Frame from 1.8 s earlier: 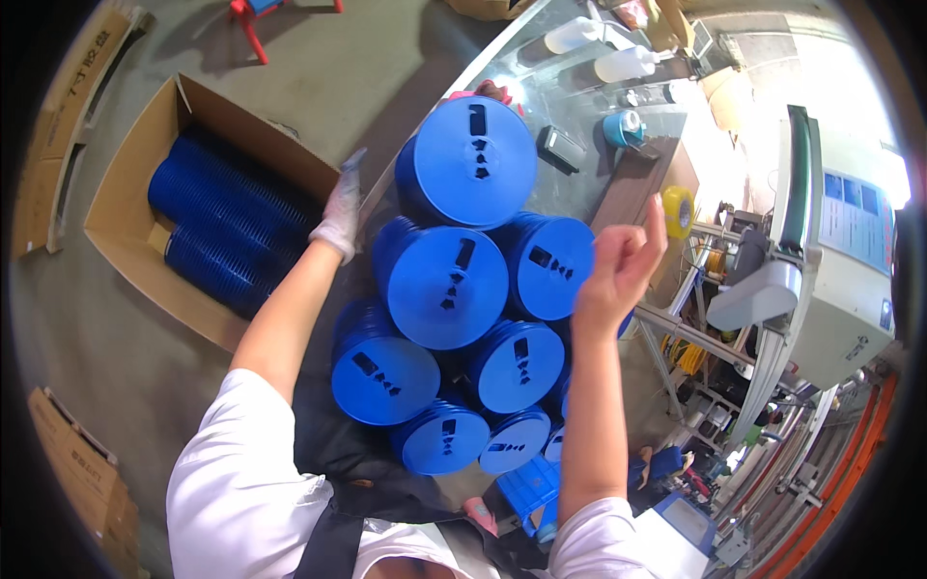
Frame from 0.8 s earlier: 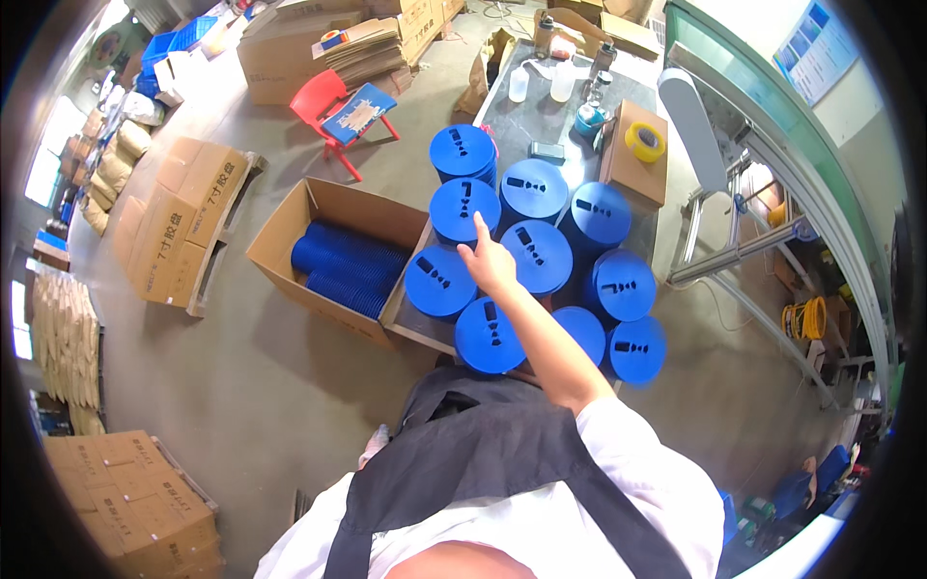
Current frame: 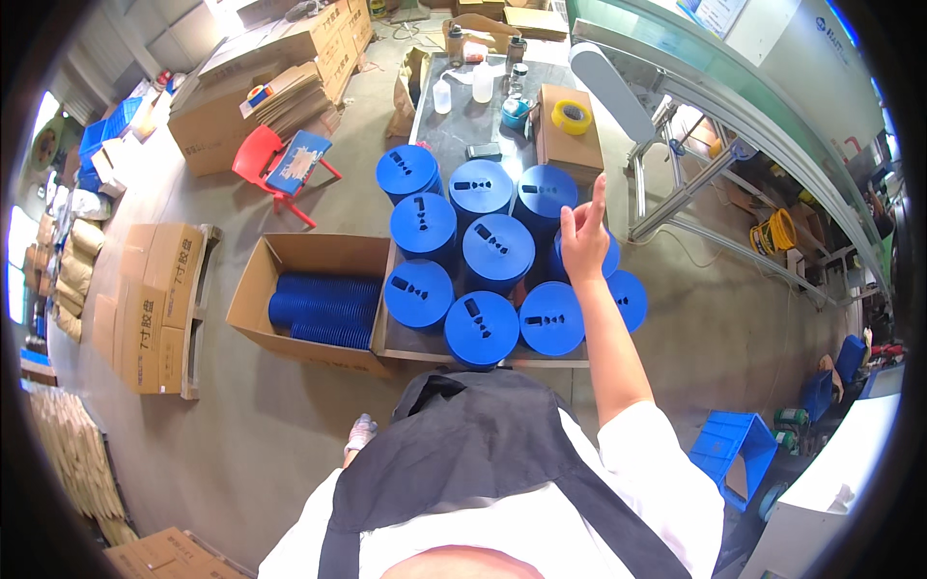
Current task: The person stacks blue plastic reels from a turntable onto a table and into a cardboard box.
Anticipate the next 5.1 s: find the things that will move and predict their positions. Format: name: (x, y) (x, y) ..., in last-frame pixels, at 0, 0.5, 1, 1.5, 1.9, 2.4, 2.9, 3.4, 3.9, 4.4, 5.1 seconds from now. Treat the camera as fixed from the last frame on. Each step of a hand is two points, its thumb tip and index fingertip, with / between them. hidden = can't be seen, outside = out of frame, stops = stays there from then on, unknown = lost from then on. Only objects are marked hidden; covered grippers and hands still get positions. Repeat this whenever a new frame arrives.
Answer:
left hand: (359, 413)/(365, 412) (366, 425)/(370, 426) (366, 396)/(368, 397) (376, 420)/(372, 418) (370, 407)/(365, 400) (373, 427)/(372, 427) (382, 415)/(382, 414) (386, 419)/(385, 418) (397, 463)/(398, 461) (374, 504)/(385, 501) (341, 513)/(347, 510)
right hand: (566, 211)/(606, 177) (635, 219)/(675, 194) (585, 283)/(608, 262) (578, 321)/(603, 292) (612, 299)/(645, 275) (610, 334)/(633, 327) (604, 335)/(628, 324) (506, 362)/(494, 333) (472, 411)/(462, 396) (365, 365)/(362, 358) (214, 425)/(216, 422)

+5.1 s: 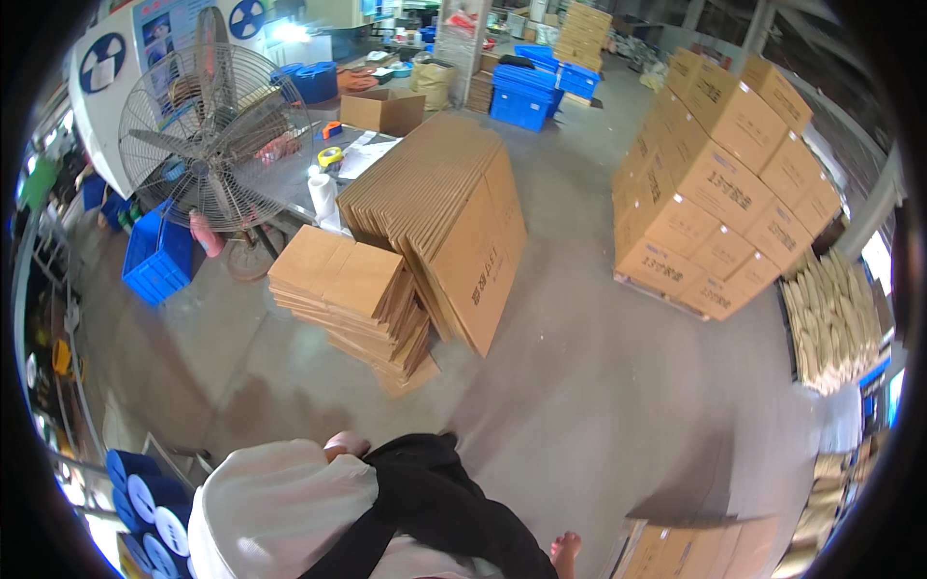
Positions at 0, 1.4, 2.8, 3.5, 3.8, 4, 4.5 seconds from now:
left hand: (373, 452)/(372, 451) (543, 268)/(538, 273) (514, 150)/(514, 152) (467, 111)/(467, 117) (461, 119)/(461, 124) (443, 109)/(444, 114) (449, 103)/(450, 105)
right hand: (564, 538)/(562, 540) (629, 235)/(627, 236) (538, 113)/(535, 114) (477, 93)/(476, 95) (434, 85)/(433, 88) (426, 87)/(422, 91) (361, 77)/(354, 75)

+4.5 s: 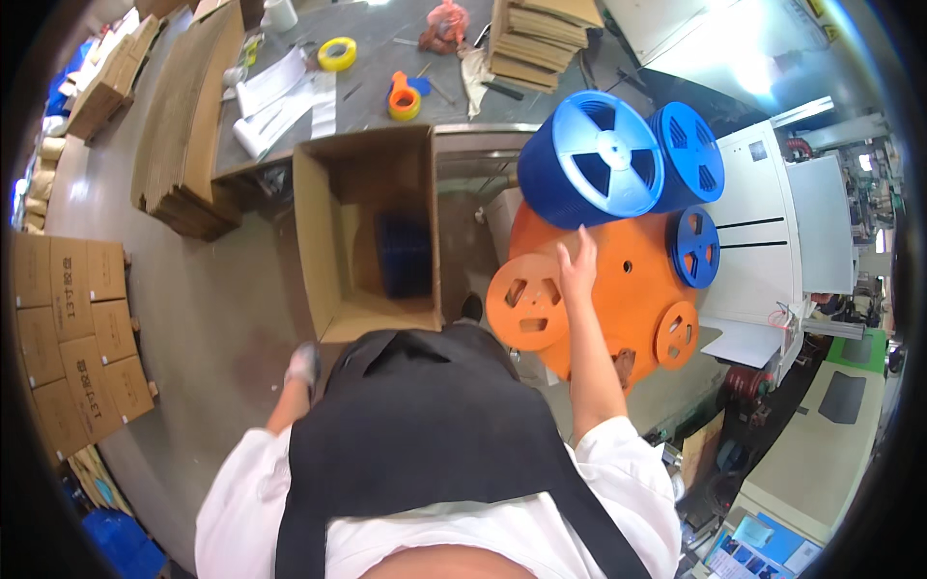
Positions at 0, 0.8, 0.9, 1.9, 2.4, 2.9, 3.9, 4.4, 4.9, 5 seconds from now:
stack of large blue reels: (598, 156) (607, 170) (606, 173) (496, 307) (497, 332) (506, 337) (518, 334) (554, 379) (611, 422) (612, 432)
large blue three-spoke reel: (611, 152) (615, 169) (614, 173) (493, 300) (500, 326) (508, 328) (525, 329) (560, 384) (562, 322) (539, 277)
left hand: (314, 363)/(312, 359) (364, 418)/(362, 414) (361, 416)/(359, 411) (336, 325)/(339, 318) (377, 280)/(364, 245) (466, 341)/(469, 292) (441, 286)/(426, 245) (492, 320)/(492, 288) (480, 268)/(482, 259) (461, 248)/(461, 243)
right hand: (559, 247)/(580, 226) (561, 222)/(564, 211) (562, 225)/(565, 215) (602, 377)/(575, 371) (608, 417)/(575, 409) (611, 427)/(578, 418) (611, 412)/(588, 412) (624, 459)/(600, 458) (631, 476)/(619, 463) (632, 485)/(622, 474)

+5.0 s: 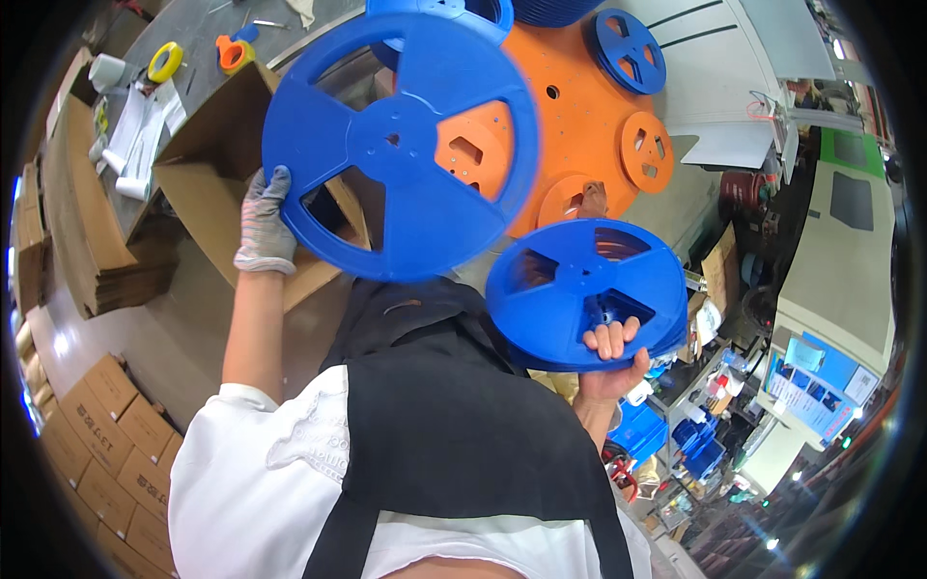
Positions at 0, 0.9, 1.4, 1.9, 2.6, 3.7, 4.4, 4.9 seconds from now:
stack of large blue reels: (587, 294) (569, 283) (593, 294) (605, 332) (643, 271) (441, 280) (438, 250) (463, 271)
large blue three-spoke reel: (395, 142) (436, 157) stops
large blue three-spoke reel: (585, 275) (571, 282) (596, 280) (604, 322) (635, 253) (434, 269) (426, 230) (343, 205)
brown wiping cloth: (591, 200) (591, 200) (591, 200) (599, 198) (606, 209) (297, 213) (288, 259) (278, 343)
left hand: (288, 167)/(291, 161) (333, 214)/(323, 203) (414, 194)/(413, 187) (584, 226)/(604, 211) (591, 231)/(603, 199) (301, 233)/(297, 210) (324, 305)/(341, 283) (282, 320)/(290, 298)
right hand: (648, 352)/(631, 340) (671, 405)/(638, 401) (658, 361)/(638, 355) (642, 396)/(626, 383) (659, 334)/(635, 326) (590, 415)/(549, 401) (615, 334)/(573, 332) (568, 256)/(521, 237)

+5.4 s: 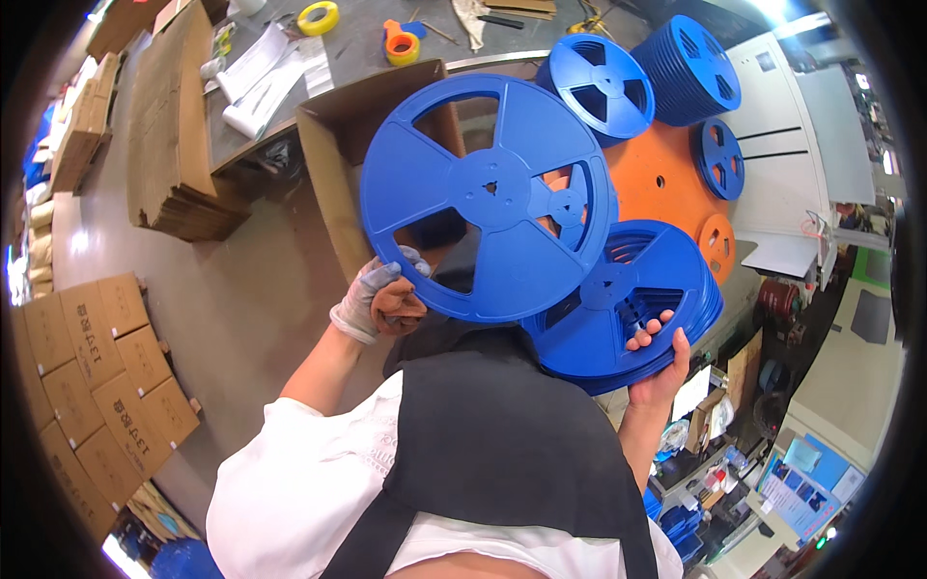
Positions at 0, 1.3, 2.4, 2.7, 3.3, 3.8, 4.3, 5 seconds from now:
stack of large blue reels: (623, 304) (622, 313) (609, 272) (607, 271) (607, 280) (600, 285) (600, 298) (607, 288)
large blue three-spoke reel: (490, 191) (380, 201) hidden hidden hidden hidden hidden hidden
large blue three-spoke reel: (610, 287) (612, 293) (611, 265) (609, 258) (606, 281) (599, 283) (595, 295) (608, 267)
brown wiping cloth: (397, 305) (399, 247) (400, 224) (486, 227) (484, 232) (607, 230) (609, 243) (472, 273)
left hand: (393, 267)/(409, 256) (390, 233)/(381, 221) (405, 220)/(400, 197) (473, 293)/(507, 267) (467, 287)/(494, 283) (595, 287)/(620, 255) (597, 281)/(607, 261) (471, 271)/(499, 238)
right hand: (681, 330)/(667, 313) (671, 358)/(658, 342) (711, 364)/(691, 353) (710, 356)/(688, 346) (705, 391)/(680, 382) (699, 395)/(672, 383) (683, 405)/(659, 391) (707, 354)/(682, 349)

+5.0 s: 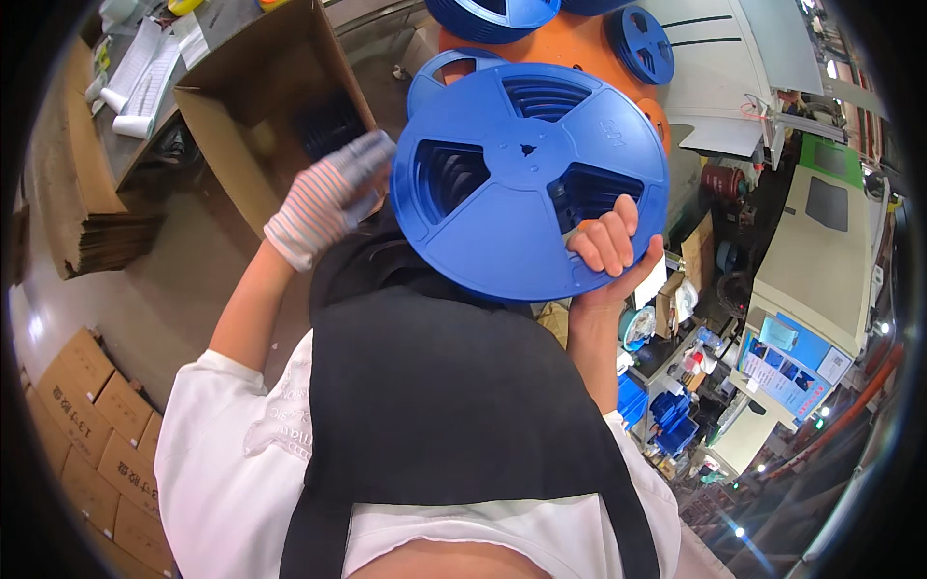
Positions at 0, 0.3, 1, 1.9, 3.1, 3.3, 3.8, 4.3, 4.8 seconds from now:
stack of large blue reels: (529, 177) (519, 173) (526, 197) (515, 189) (505, 150) (505, 157) (545, 187) (527, 183) (519, 165)
large blue three-spoke reel: (526, 153) (503, 144) (346, 131) (281, 153) hidden hidden hidden hidden hidden
large blue three-spoke reel: hidden hidden (510, 183) (499, 178) (502, 133) (491, 138) (392, 111) (319, 129) (279, 162)
brown wiping cloth: (372, 195) (328, 201) (290, 272) (314, 209) (305, 182) (313, 192) (333, 252) (300, 251) (308, 215)
left hand: (371, 195)/(391, 149) (383, 235)/(424, 204) (273, 241)/(292, 222) (305, 192)/(298, 183) (368, 207)/(392, 181) (371, 217)/(394, 199) (313, 218)/(328, 204) (275, 217)/(288, 207) (299, 195)/(290, 184)
right hand: (665, 235)/(635, 233) (657, 192)/(617, 174) (611, 205)/(591, 193) (631, 222)/(591, 225) (677, 200)/(632, 199) (676, 186)/(620, 172) (620, 172)/(587, 177) (597, 179)/(571, 173) (639, 195)/(589, 182)

